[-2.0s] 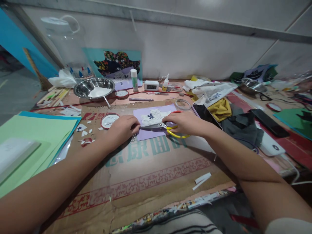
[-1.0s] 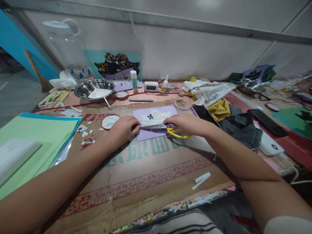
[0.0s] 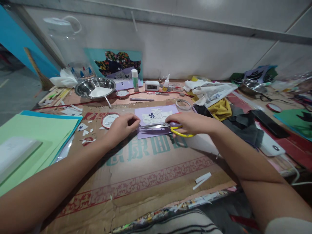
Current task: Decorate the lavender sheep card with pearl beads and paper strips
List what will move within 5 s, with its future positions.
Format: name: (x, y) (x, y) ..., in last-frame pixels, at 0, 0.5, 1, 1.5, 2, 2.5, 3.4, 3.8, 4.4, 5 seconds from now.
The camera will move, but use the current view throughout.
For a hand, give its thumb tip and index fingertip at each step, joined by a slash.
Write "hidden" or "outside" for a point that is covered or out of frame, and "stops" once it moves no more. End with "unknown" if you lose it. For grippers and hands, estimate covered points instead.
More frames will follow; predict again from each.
scissors with red and yellow handles: (167, 126) (170, 116) (165, 115) (182, 103) (185, 102) stops
lavender card with white pearl design and blue flowers: (156, 120) (156, 120) (156, 120) (156, 120) (156, 120) (156, 120) (156, 120) (156, 120) (156, 120) (164, 120)
clear strip of pearl beads: (142, 129) (149, 133) (149, 133) (149, 133) (149, 133) (152, 135) (149, 134) stops
left hand: (139, 121)/(139, 123) (137, 114)/(136, 118) (136, 110)/(136, 116) (147, 126)/(148, 128) (148, 126)/(148, 127) (150, 129)/(149, 130) (145, 127)/(144, 126) (145, 127)/(144, 126) (144, 127)/(145, 127) (150, 136)/(145, 131)
right hand: (173, 133)/(168, 126) (178, 127)/(169, 116) (165, 135)/(161, 114) (183, 109)/(181, 99) (178, 106)/(175, 105) (153, 130)/(152, 130) (172, 125)/(172, 127) (171, 125)/(171, 128) (173, 126)/(170, 129) (179, 112)/(176, 113)

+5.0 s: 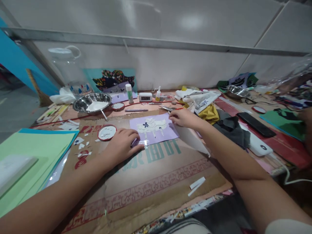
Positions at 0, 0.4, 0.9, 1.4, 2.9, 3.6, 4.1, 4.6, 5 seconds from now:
lavender card with white pearl design and blue flowers: (154, 129) (155, 128) (152, 120) (140, 77) (134, 112) (136, 114) (135, 115) (136, 115) (139, 110)
purple card with dark decorations: (118, 92) (118, 92) (118, 92) (118, 92) hidden (117, 84) (116, 82) (117, 85) (101, 80)
clear strip of pearl beads: (143, 143) (138, 154) (134, 151) stops
left hand: (144, 145)/(139, 141) (133, 151)/(138, 150) (129, 150)/(137, 149) (134, 148)/(137, 148) unknown
right hand: (171, 120)/(168, 121) (167, 121)/(165, 112) (169, 113)/(170, 116) (163, 79)/(166, 82) (154, 109)/(152, 106) (153, 109)/(151, 107) (153, 110)/(151, 108) (153, 110)/(151, 110) (156, 105)/(154, 106)

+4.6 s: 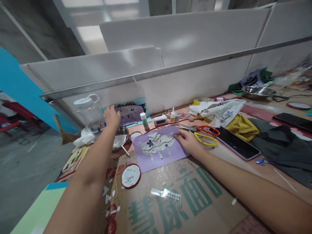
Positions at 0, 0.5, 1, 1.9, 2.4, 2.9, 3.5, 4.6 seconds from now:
lavender card with white pearl design and blue flowers: (159, 147) (161, 139) (159, 149) hidden hidden hidden (143, 109) (143, 109)
purple card with dark decorations: (131, 115) (121, 116) stops
left hand: (120, 112)/(115, 106) (130, 124)/(130, 123) (141, 148)/(140, 148) (160, 165)/(162, 165) (160, 164)/(162, 166) (160, 164)/(162, 165) (196, 168)/(192, 167) (172, 191)/(167, 181)
right hand: (175, 135)/(171, 135) (178, 130)/(174, 130) (175, 137)/(178, 137) unknown

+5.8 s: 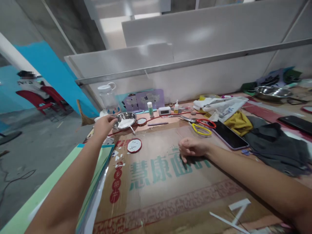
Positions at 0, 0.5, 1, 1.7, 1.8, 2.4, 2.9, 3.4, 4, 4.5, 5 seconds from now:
white power bank: (66, 184) (66, 184) (66, 184) (66, 184) (66, 184) (66, 184) (66, 184) (75, 174) (30, 192) (31, 196) (38, 197)
light green paper sheet: (93, 179) (93, 179) (93, 179) (93, 179) (93, 179) (93, 179) (93, 179) (93, 179) (63, 211) (71, 195) (71, 193)
left hand: (115, 119)/(115, 120) (199, 194)/(199, 176) (231, 206)/(229, 207) (172, 177)/(174, 163) (177, 189)/(183, 182) (171, 178)/(161, 188) (154, 174)/(155, 178) (80, 180)/(75, 165) (50, 174)/(41, 163) (52, 174)/(43, 164) (62, 173)/(54, 165)
right hand: (181, 144)/(188, 151) (179, 129)/(179, 137) (177, 131)/(178, 139) (174, 135)/(177, 142) (174, 135)/(177, 142) (176, 135)/(185, 142) (176, 141)/(184, 144) (122, 174)/(120, 170) (94, 181)/(83, 175) (93, 176)/(92, 175) (87, 178)/(90, 180)

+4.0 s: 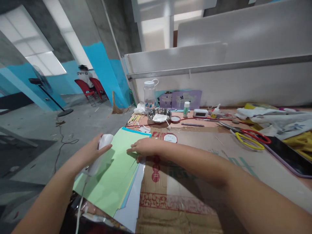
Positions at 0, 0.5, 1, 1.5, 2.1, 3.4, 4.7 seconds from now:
white power bank: (100, 153) (102, 156) (105, 158) (126, 149) (150, 144) stops
light green paper sheet: (114, 174) (120, 165) (123, 163) (201, 147) (208, 150) (208, 166) (213, 161)
left hand: (111, 144)/(103, 134) (112, 144)/(104, 136) (117, 146)/(110, 139) (133, 149)/(128, 138) (203, 144)/(195, 144) (198, 148)/(196, 135) (191, 137)/(192, 144)
right hand: (136, 160)/(128, 152) (136, 156)/(134, 155) (135, 155)/(135, 158) (217, 145)/(211, 144) (222, 142)/(216, 144) (223, 163)/(218, 163) (225, 171)/(219, 172)

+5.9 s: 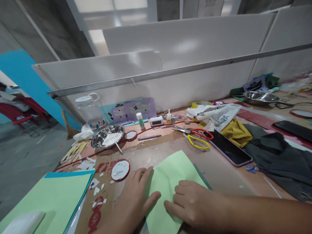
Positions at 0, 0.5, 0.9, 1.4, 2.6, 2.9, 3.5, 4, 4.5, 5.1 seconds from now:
light green paper sheet: (171, 185) (172, 185) (164, 182) (164, 170) (163, 172) (159, 162) (157, 160) (158, 148) (154, 137) (159, 156)
left hand: (155, 191)/(153, 168) (153, 190)/(157, 180) (148, 177)/(147, 164) (143, 165)/(141, 159) (146, 169)/(145, 171) (146, 167)/(145, 165) (141, 165)/(139, 159) (139, 164)/(140, 163) (150, 141)/(152, 135) (150, 142)/(156, 146)
right hand: (175, 209)/(168, 205) (175, 222)/(168, 213) (177, 158)/(177, 141) (178, 148)/(176, 148) (179, 147)/(177, 150) (180, 146)/(175, 148) (182, 148)/(177, 132) (183, 140)/(178, 141) (166, 148)/(178, 156) (162, 154)/(168, 126)

